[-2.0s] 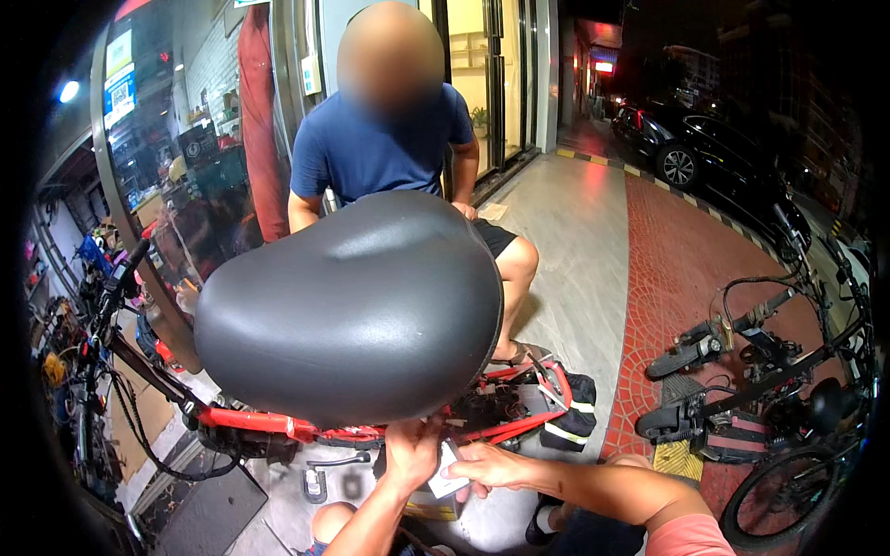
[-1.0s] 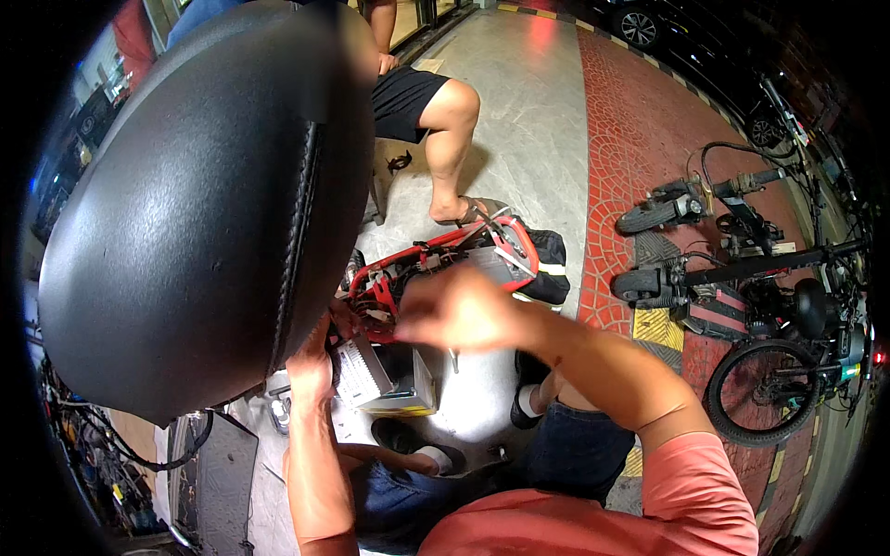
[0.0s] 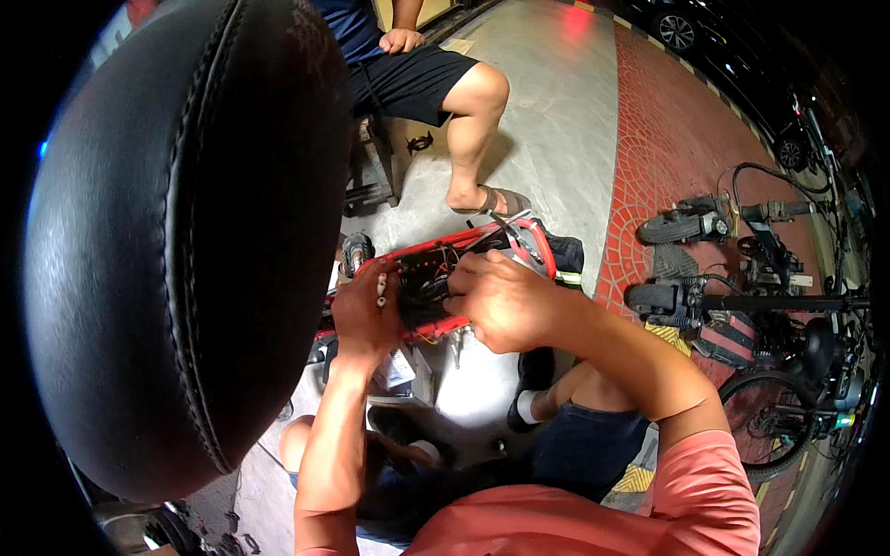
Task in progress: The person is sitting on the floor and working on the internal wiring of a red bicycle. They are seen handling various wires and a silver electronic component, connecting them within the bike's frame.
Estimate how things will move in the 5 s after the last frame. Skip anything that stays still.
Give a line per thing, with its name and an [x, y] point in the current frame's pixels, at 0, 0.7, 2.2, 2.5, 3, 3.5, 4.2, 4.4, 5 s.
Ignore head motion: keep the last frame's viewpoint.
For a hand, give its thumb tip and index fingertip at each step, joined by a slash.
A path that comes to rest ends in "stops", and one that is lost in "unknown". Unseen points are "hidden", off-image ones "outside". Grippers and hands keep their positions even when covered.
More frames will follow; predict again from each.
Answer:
silver controller box with attached wires: [394, 367] [411, 373] [417, 352] [418, 356] [424, 372] [425, 372] [404, 364] [395, 361] [393, 363]
black bicycle wiring bundle with connectors: [428, 282] [441, 268] [413, 290] [416, 291] hidden hidden [435, 283] [435, 280] [444, 275]
left hand: [393, 275]/[396, 269] [413, 288]/[412, 262] [387, 270]/[396, 259] [393, 275]/[400, 263] [410, 306]/[420, 291] [406, 288]/[415, 271] [425, 288]/[426, 271] [420, 283]/[421, 271] [430, 279]/[432, 262]
right hand: [480, 321]/[459, 308] [444, 243]/[445, 233] [429, 293]/[426, 277] [432, 289]/[434, 275] [440, 255]/[444, 249] [442, 280]/[442, 266] [445, 282]/[444, 269] [445, 283]/[451, 273] [469, 266]/[452, 260]

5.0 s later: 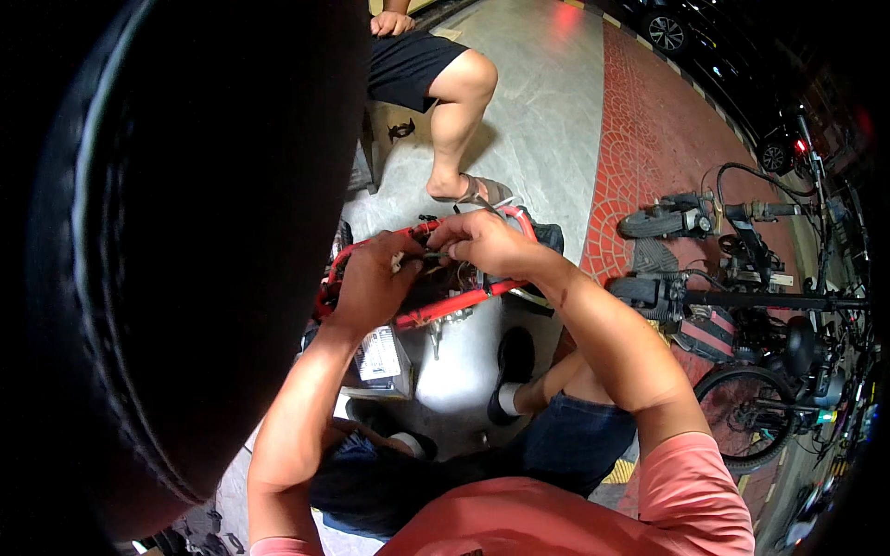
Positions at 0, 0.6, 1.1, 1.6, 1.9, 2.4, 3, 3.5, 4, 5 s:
black bicycle wiring bundle with connectors: [427, 263] [429, 265] [425, 264] [413, 270] [414, 268] hidden hidden [411, 275] [409, 277] [416, 268]
left hand: [415, 265]/[417, 249] [412, 266]/[412, 259] [403, 264]/[407, 261] [399, 268]/[407, 265] [399, 277]/[407, 266] [387, 281]/[394, 266] [385, 283]/[392, 269] [396, 283]/[401, 269] [400, 282]/[401, 270] [395, 273]/[402, 264]
right hand: [454, 253]/[437, 247] [445, 257]/[445, 257] [447, 261]/[448, 260] [426, 274]/[431, 265] [428, 277]/[433, 266] [413, 282]/[413, 268] [420, 277]/[418, 268] [429, 277]/[427, 264] [422, 274]/[420, 262] [427, 253]/[426, 249]

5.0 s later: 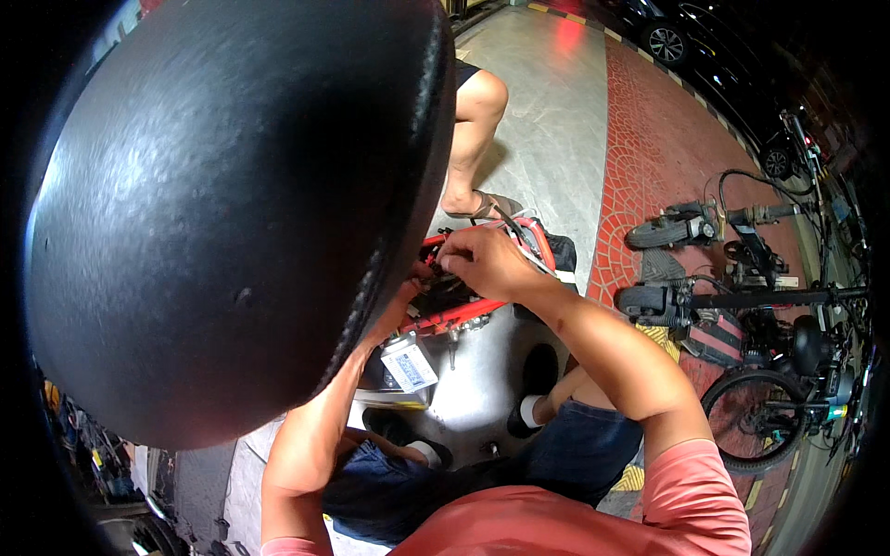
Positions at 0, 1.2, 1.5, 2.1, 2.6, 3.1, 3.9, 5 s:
left hand: [415, 282]/[423, 273] [436, 291]/[430, 279] [430, 277]/[425, 264] [426, 285]/[428, 259] [422, 285]/[430, 280] [399, 264]/[417, 267] [426, 274]/[423, 265] [431, 269]/[428, 264]
right hand: [447, 262]/[446, 258] [447, 283]/[447, 263] [439, 279]/[440, 265] [434, 274]/[440, 273] [438, 278]/[444, 271] [448, 273]/[446, 262] [445, 268]/[448, 260] [443, 251]/[444, 248]

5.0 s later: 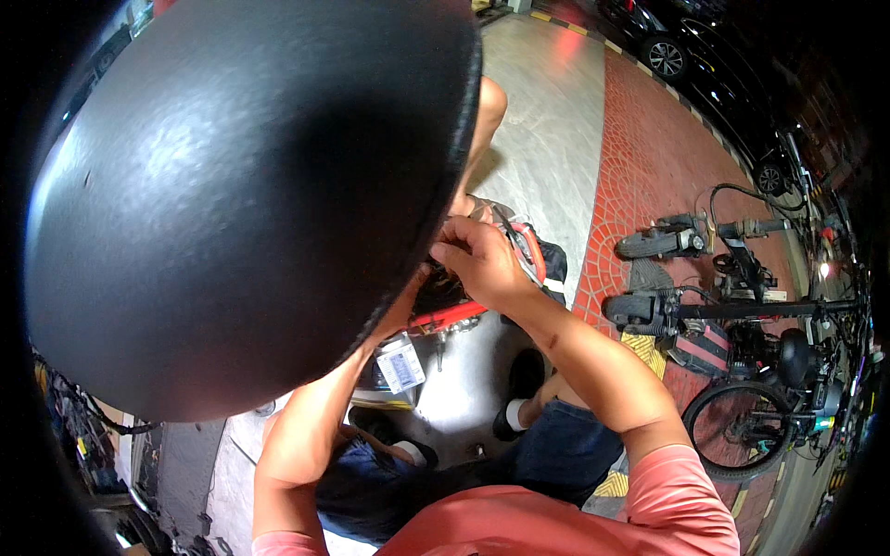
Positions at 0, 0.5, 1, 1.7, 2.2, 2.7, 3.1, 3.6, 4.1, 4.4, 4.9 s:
silver controller box with attached wires: [399, 364] [400, 366] [401, 371] [405, 367] [409, 369] [407, 368] [411, 379] [405, 368] [408, 365] stops
black bicycle wiring bundle with connectors: [435, 272] [446, 289] [443, 289] [440, 289] [437, 285] hidden hidden hidden hidden [437, 281] [448, 272]
left hand: [427, 269]/[425, 265] [418, 279]/[425, 272] [431, 282]/[431, 273] [419, 275]/[419, 258] [413, 273]/[411, 262] [433, 267]/[434, 263] [421, 284]/[429, 274] [428, 286]/[429, 278] [415, 275]/[417, 259] [407, 280]/[412, 265] [432, 278]/[428, 265]
right hand: [441, 252]/[442, 249] [444, 275]/[441, 270] [451, 268]/[441, 257] [445, 283]/[444, 273] [429, 264]/[428, 259] [440, 254]/[443, 251] [441, 296]/[442, 290] [448, 274]/[446, 260] [437, 281]/[440, 275] [432, 259]/[430, 263] [444, 218]/[446, 216]

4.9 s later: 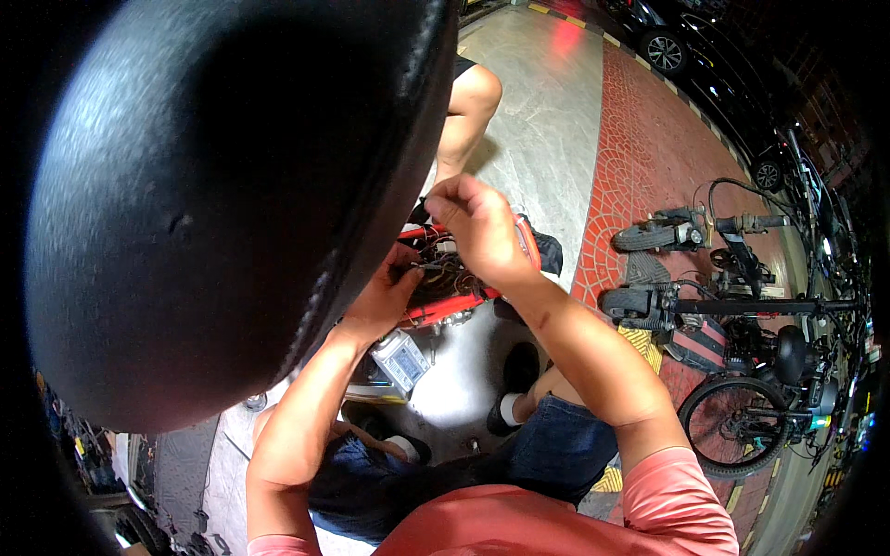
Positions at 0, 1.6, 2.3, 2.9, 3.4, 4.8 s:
silver controller box with attached wires: [399, 359] [395, 340] [404, 339] [401, 339] [406, 337] [410, 340]
black bicycle wiring bundle with connectors: [435, 264] [418, 276] [420, 271] [413, 259] [417, 265] [423, 265]
small black connector cap: [421, 213] hidden [459, 380] stops
left hand: [418, 271]/[414, 257] [405, 269]/[411, 262] [408, 269]/[411, 262] [403, 260]/[404, 257] [413, 260]/[414, 258] [414, 264]/[412, 255]
right hand: [429, 208]/[431, 206] [430, 266]/[429, 265] [433, 261]/[433, 259] [428, 254]/[431, 250] [420, 246]/[419, 256] [431, 257]/[422, 247]

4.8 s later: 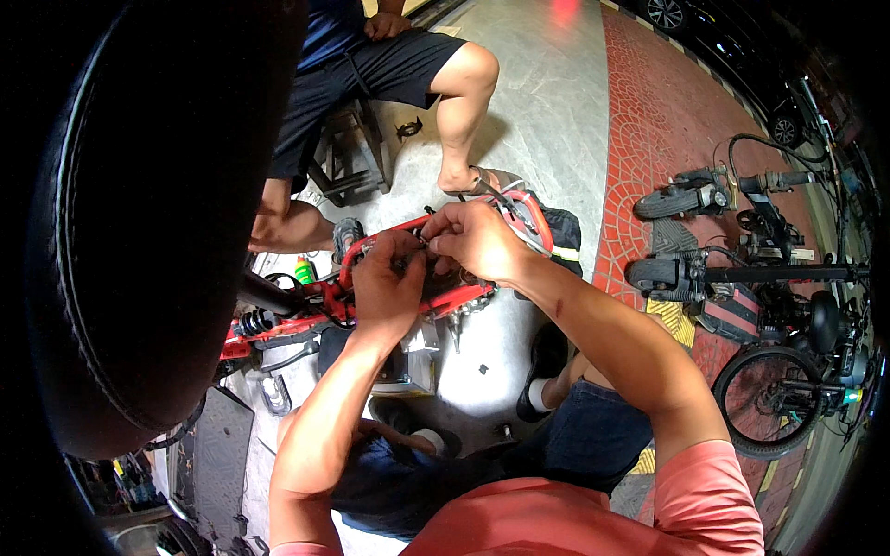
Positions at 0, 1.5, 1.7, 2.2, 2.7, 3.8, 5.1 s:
left hand: [417, 256]/[414, 247] [397, 249]/[409, 245] [401, 250]/[414, 245] [401, 243]/[408, 242] [393, 240]/[397, 248] [409, 253]/[416, 248] [413, 235]/[418, 249]
right hand: [435, 246]/[425, 237] [425, 254]/[423, 237] [422, 244]/[426, 233] [428, 230]/[428, 221] [447, 259]/[443, 246] [441, 260]/[439, 253] [441, 239]/[439, 227]

